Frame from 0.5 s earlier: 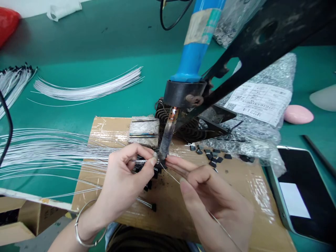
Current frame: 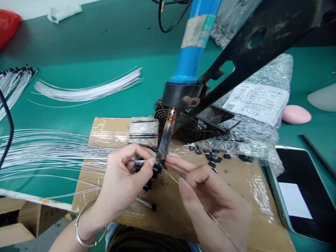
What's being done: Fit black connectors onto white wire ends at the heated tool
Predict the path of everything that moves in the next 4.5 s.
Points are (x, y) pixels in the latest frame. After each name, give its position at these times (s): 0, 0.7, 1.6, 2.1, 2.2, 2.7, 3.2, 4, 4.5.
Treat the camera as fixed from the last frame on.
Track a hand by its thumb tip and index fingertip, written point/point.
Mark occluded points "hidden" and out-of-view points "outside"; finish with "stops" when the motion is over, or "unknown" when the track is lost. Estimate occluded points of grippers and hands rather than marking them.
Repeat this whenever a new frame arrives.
thin silver solder wire: (209, 213) (207, 213) (207, 214) (207, 214) (207, 214) (207, 215) (207, 215) (205, 216) (203, 217)
right hand: (179, 174)/(184, 196) (177, 174)/(183, 195) (176, 174)/(183, 194) (176, 174)/(183, 194) (175, 174)/(182, 194) (175, 174)/(180, 195) (175, 174)/(181, 193) (173, 176)/(177, 193) (172, 176)/(176, 191)

